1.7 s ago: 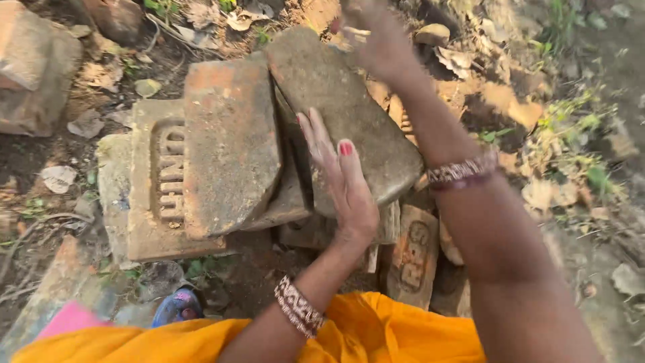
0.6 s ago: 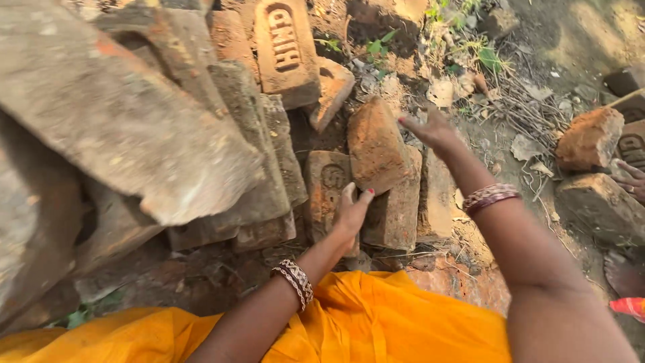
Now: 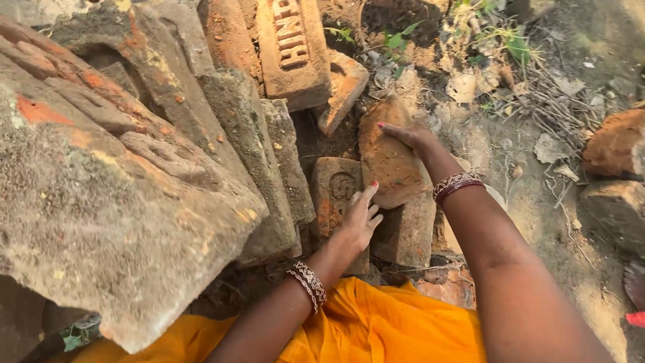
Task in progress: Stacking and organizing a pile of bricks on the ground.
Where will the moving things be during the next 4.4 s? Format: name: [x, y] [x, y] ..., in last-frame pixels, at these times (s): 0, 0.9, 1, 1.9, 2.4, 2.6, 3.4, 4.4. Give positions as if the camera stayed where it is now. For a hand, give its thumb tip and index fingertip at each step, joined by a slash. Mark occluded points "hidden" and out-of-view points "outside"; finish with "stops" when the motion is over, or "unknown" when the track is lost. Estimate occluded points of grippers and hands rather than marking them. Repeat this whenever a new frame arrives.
plain orange brick: [393, 153] [381, 152] [367, 162] [397, 235] stops
orange HIND brick: [292, 42] [292, 42] [292, 42] [292, 42] [292, 42] [292, 42] [303, 34] [294, 36]
left hand: [375, 186]/[362, 189] [374, 186]/[361, 192] [379, 197]/[348, 195] [339, 118]/[359, 118] [491, 159]/[474, 76] [512, 109]/outside [274, 219]/[252, 173] [234, 174]/[243, 146]
right hand: [381, 127]/[398, 130] [380, 125]/[407, 108] [383, 134]/[397, 124] [352, 127]/[346, 115] [373, 117]/[377, 114] [361, 98]/[360, 98] [325, 35]/[335, 39] [307, 35]/[312, 43]

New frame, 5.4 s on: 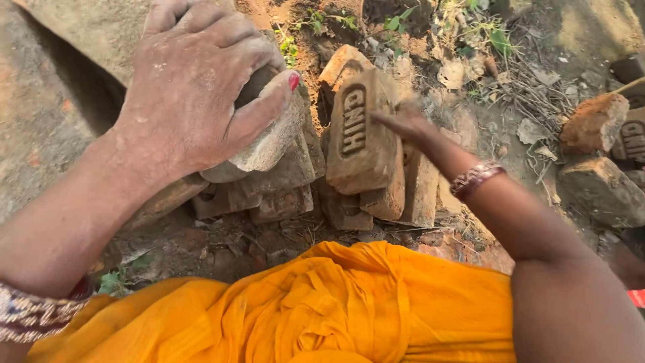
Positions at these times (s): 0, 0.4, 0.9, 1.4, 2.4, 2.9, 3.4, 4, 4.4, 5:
orange HIND brick: [361, 129] [337, 123] stops
long grey-brown brick: [237, 116] [237, 116] [94, 48] [93, 60] [227, 33] [286, 152] stops
large brown RPS brick: [192, 10] [192, 10] [192, 10] [192, 10] [192, 10] [192, 10] [192, 10] [145, 81] [149, 89] [239, 48]
left hand: [284, 85]/[257, 66] outside outside outside outside [274, 37]/[277, 70] [163, 6]/[183, 6] [64, 34]/[56, 67] [86, 39]/[89, 72] [239, 44]/[216, 25]
right hand: [368, 109]/[379, 98] outside outside outside outside [282, 52]/[275, 39] outside [118, 8]/outside [128, 14]/outside outside

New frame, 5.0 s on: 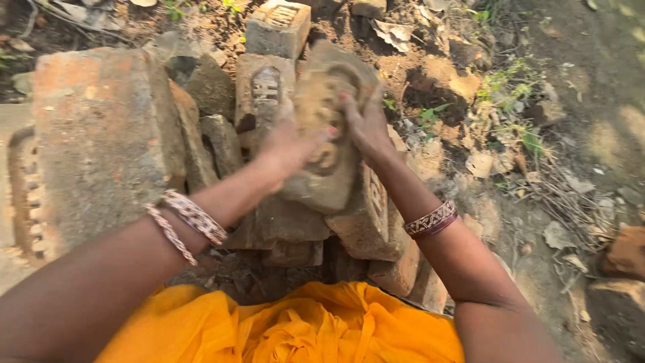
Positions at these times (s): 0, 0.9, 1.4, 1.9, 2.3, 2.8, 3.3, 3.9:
large brown RPS brick: [328, 126] [331, 139] stops
grey-orange brick with broken corner: [101, 146] [101, 146] [106, 156] [120, 154] [194, 126] [231, 143] stops
pale tan HIND brick: [20, 192] [20, 192] [20, 192] [20, 192] [20, 192] [20, 192] [21, 198] outside
left hand: [335, 127]/[316, 109] [170, 57]/[122, 18] [83, 107]/[95, 128] [103, 105]/[100, 104] [184, 80]/[171, 74] [184, 82]/[163, 74] [7, 164]/[7, 176] [26, 181]/[47, 182]
right hand: [349, 89]/[375, 78] [296, 51]/[317, 23] [114, 108]/[167, 65] [139, 115]/[185, 90] [201, 69]/[245, 51] [214, 75]/[236, 52] [10, 228]/[50, 149] [38, 236]/[78, 168]

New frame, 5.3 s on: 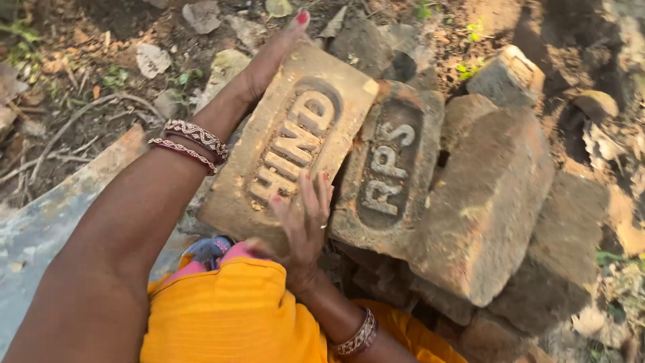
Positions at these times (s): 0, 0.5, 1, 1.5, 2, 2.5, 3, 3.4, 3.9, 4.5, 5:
grey-orange brick with broken corner: [484, 202] [484, 202] [484, 202] [484, 202] [503, 186] [510, 203] [429, 168] [338, 127] [325, 96] [405, 147] [405, 147]
pale tan HIND brick: [290, 146] [235, 108] [227, 96] [233, 117] stops
dark grey RPS brick with orange edge: [388, 169] [388, 169] [388, 169] [388, 169] [388, 169] [388, 169] [388, 169] [388, 169] [388, 169] [415, 172] [402, 168]
left hand: [300, 22]/[300, 11] [230, 24]/[228, 10] [232, 19]/outside [405, 74]/[379, 22] [562, 134]/[521, 101] [576, 158]/[529, 89] [471, 89]/outside [368, 40]/outside [339, 58]/[331, 35] [396, 244]/[394, 185] [382, 211]/[353, 185]
right hand: [254, 234]/[279, 191] [194, 211]/[211, 157] [217, 204]/[230, 153] [561, 172]/[589, 143] [583, 170]/[621, 161] [568, 185]/[637, 161] [450, 113]/[578, 39] [385, 88]/[419, 15] [449, 133]/[475, 110] [442, 149]/[464, 137] [421, 169]/[443, 146]

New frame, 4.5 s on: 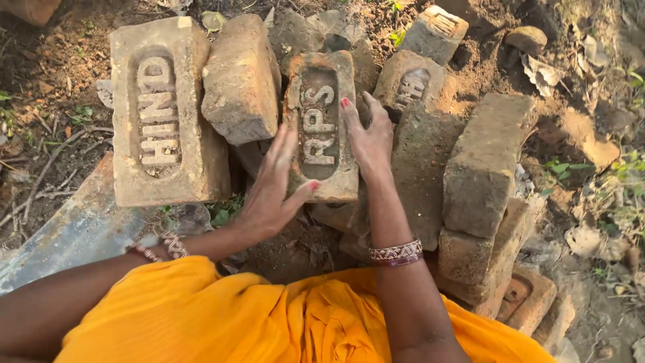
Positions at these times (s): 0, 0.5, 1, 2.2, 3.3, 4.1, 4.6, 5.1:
grey-orange brick with broken corner: [242, 79] [242, 79] [242, 79] [242, 79] [289, 46] [297, 53] stops
pale tan HIND brick: [161, 111] [161, 111] [161, 111] [161, 111] [161, 111] [143, 128] [178, 93] [213, 84]
dark grey RPS brick with orange edge: [321, 126] [319, 130] [351, 116] [383, 49] stops
left hand: [318, 187]/[301, 137] [311, 171]/[290, 160] [339, 155]/[321, 117] [332, 134]/[332, 72] [270, 23]/outside [68, 124]/[136, 114] [197, 94]/[148, 93] [208, 113]/[164, 91]
right hand: [343, 104]/[366, 93] [328, 123]/[349, 104] [371, 113]/[368, 109] [335, 69]/[361, 48] [302, 59]/[353, 2] [171, 231]/[177, 178] [244, 166]/[252, 113] [218, 147]/[230, 112]

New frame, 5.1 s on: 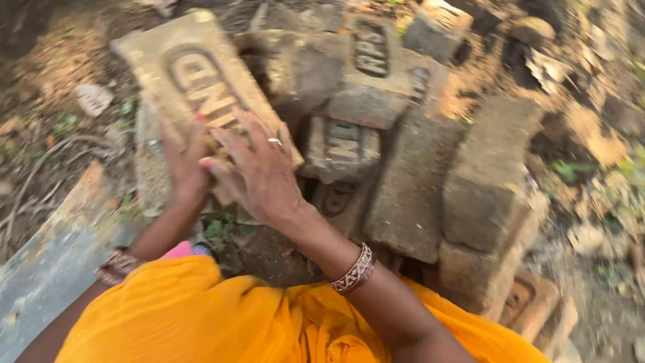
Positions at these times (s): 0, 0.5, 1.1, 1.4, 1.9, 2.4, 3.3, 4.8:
long grey-brown brick: [472, 270] [472, 270] [472, 270] [472, 270] [472, 270] [472, 270] [492, 230] [517, 236]
large brown RPS brick: [489, 173] [489, 173] [496, 182] [498, 180] [447, 118] [421, 114] [390, 118] [390, 118]
pale tan HIND brick: [207, 99] [350, 162] stops
left hand: [202, 127]/[157, 106] [454, 64]/[399, 19] [544, 180]/[455, 131] [538, 179]/[470, 139] [437, 131]/[415, 79] [413, 117]/[418, 46] [525, 280]/[500, 208] [540, 245]/[518, 160]

